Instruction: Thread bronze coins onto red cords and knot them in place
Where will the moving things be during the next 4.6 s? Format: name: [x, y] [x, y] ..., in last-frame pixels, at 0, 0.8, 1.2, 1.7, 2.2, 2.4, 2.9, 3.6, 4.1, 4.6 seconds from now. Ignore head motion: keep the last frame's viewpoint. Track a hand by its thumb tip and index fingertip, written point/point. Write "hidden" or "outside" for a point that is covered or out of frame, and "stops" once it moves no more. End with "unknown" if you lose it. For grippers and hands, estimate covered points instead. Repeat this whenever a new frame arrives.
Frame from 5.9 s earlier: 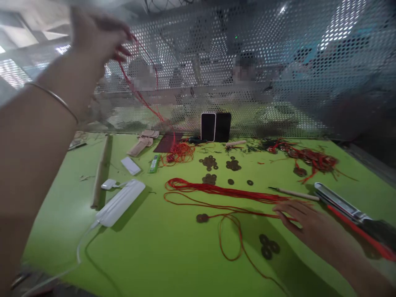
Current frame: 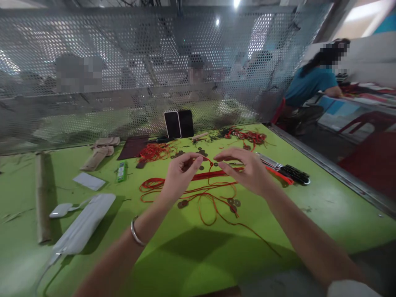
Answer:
single red cord: [210, 164] [196, 159] [197, 164] [197, 161] [197, 161] [202, 164] [205, 156] [206, 127] [199, 126] [233, 147]
left hand: [205, 158]/[206, 161] [194, 161]/[195, 160] [196, 164]/[196, 162] [194, 160]/[195, 160] [194, 160]/[194, 160] [198, 167]/[199, 169] [190, 171]/[185, 181] [137, 130]/[144, 147] unknown
right hand: [219, 164]/[214, 160] [203, 160]/[197, 157] [201, 164]/[199, 163] [199, 160]/[200, 160] [199, 157]/[200, 159] [201, 156]/[200, 158] [223, 137]/[223, 139] [267, 113]/[268, 111] [303, 99]/[309, 102] [248, 125]/[247, 123]

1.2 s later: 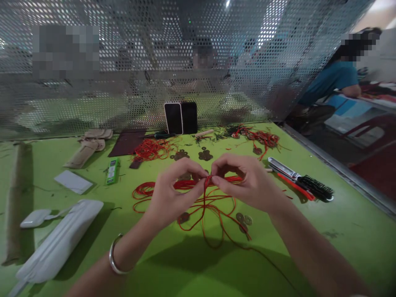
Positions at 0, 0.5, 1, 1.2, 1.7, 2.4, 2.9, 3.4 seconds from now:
single red cord: [207, 181] [207, 176] [207, 175] [215, 181] [221, 172] [226, 130] [209, 125] [258, 160]
left hand: [207, 181]/[207, 178] [203, 173]/[205, 174] [203, 174]/[203, 174] [210, 187]/[211, 189] [203, 201]/[192, 211] [124, 129]/[133, 155] unknown
right hand: [214, 180]/[211, 179] [210, 174]/[211, 174] [210, 170]/[211, 173] [212, 169]/[211, 172] [243, 143]/[243, 147] [317, 115]/[318, 112] [382, 96]/[382, 103] [288, 131]/[281, 128]

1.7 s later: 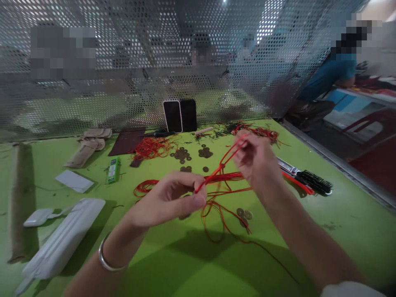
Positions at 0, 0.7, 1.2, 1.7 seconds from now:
single red cord: [220, 167] [225, 126] [208, 122] [257, 155]
left hand: [203, 196]/[193, 206] [123, 127]/[133, 152] unknown
right hand: [242, 139]/[242, 143] [315, 109]/[316, 106] [379, 89]/[379, 96] [286, 126]/[280, 123]

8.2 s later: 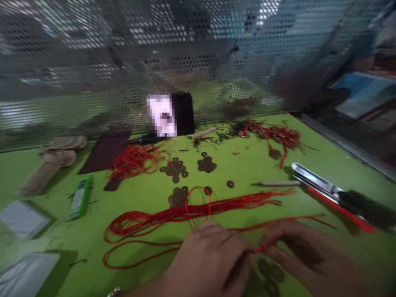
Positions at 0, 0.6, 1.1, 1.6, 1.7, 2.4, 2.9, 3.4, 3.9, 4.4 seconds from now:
single red cord: [247, 250] [252, 250] [267, 256] [221, 204] [214, 204] [204, 207] [208, 208] [206, 208] [206, 203] [205, 209]
left hand: [247, 254]/[246, 264] [244, 254]/[241, 269] [251, 261]/[252, 276] [114, 230]/[121, 224] [111, 226]/[116, 222] [116, 233]/[125, 218] [122, 240]/[132, 229] [116, 232]/[125, 222] [109, 231]/[115, 225] [121, 220]/[122, 210]
right hand: [263, 247]/[262, 243] [262, 257]/[255, 238] [290, 249]/[294, 249] [335, 188]/[333, 183] [316, 191]/[316, 186] [284, 197]/[281, 195] [286, 200]/[285, 198] [288, 198]/[287, 194] [283, 198]/[282, 192] [281, 198]/[274, 188]

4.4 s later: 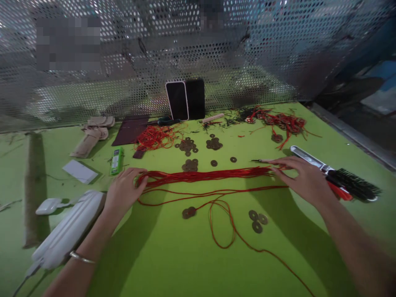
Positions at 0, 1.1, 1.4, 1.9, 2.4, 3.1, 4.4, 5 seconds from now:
red cord with knotted coins: [223, 218] [223, 218] [223, 218] [222, 217] [219, 212] [230, 225] [223, 225] [238, 229]
left hand: [146, 177]/[146, 172] [171, 201]/[174, 190] [185, 209]/[186, 198] [194, 210]/[192, 203] [188, 215]/[190, 208] [171, 225]/[174, 214] [171, 226]/[173, 216] [170, 226]/[172, 218]
right hand: [273, 169]/[269, 163] [292, 178]/[284, 171] [286, 202]/[277, 196] [203, 205]/[203, 201] [230, 214]/[229, 210] [314, 248]/[308, 245] [311, 243]/[310, 240] [184, 219]/[180, 216]

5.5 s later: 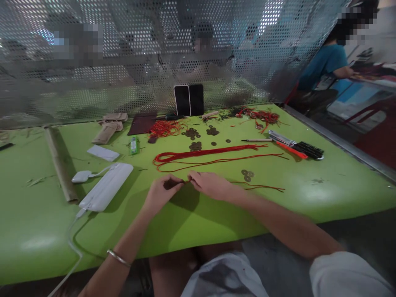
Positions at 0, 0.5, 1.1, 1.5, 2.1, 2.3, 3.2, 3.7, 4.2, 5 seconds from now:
red cord with knotted coins: [235, 183] [230, 175] [228, 179] [225, 178] [224, 178] [223, 177] [226, 173] [224, 167] [205, 166] [202, 171]
left hand: [184, 186]/[183, 184] [201, 176]/[196, 174] [201, 178]/[197, 176] [201, 178]/[198, 176] [201, 178]/[197, 176] [201, 178]/[197, 175] [199, 172]/[194, 170] [195, 171]/[192, 169] [193, 170]/[190, 168] [194, 177]/[193, 176]
right hand: [192, 181]/[191, 181] [268, 176]/[269, 179] [259, 170]/[255, 167] [248, 171]/[246, 170] [239, 171]/[238, 169] [228, 165]/[221, 167] [275, 172]/[275, 173] [272, 161]/[270, 161] [217, 166]/[216, 166] [209, 159]/[208, 159]

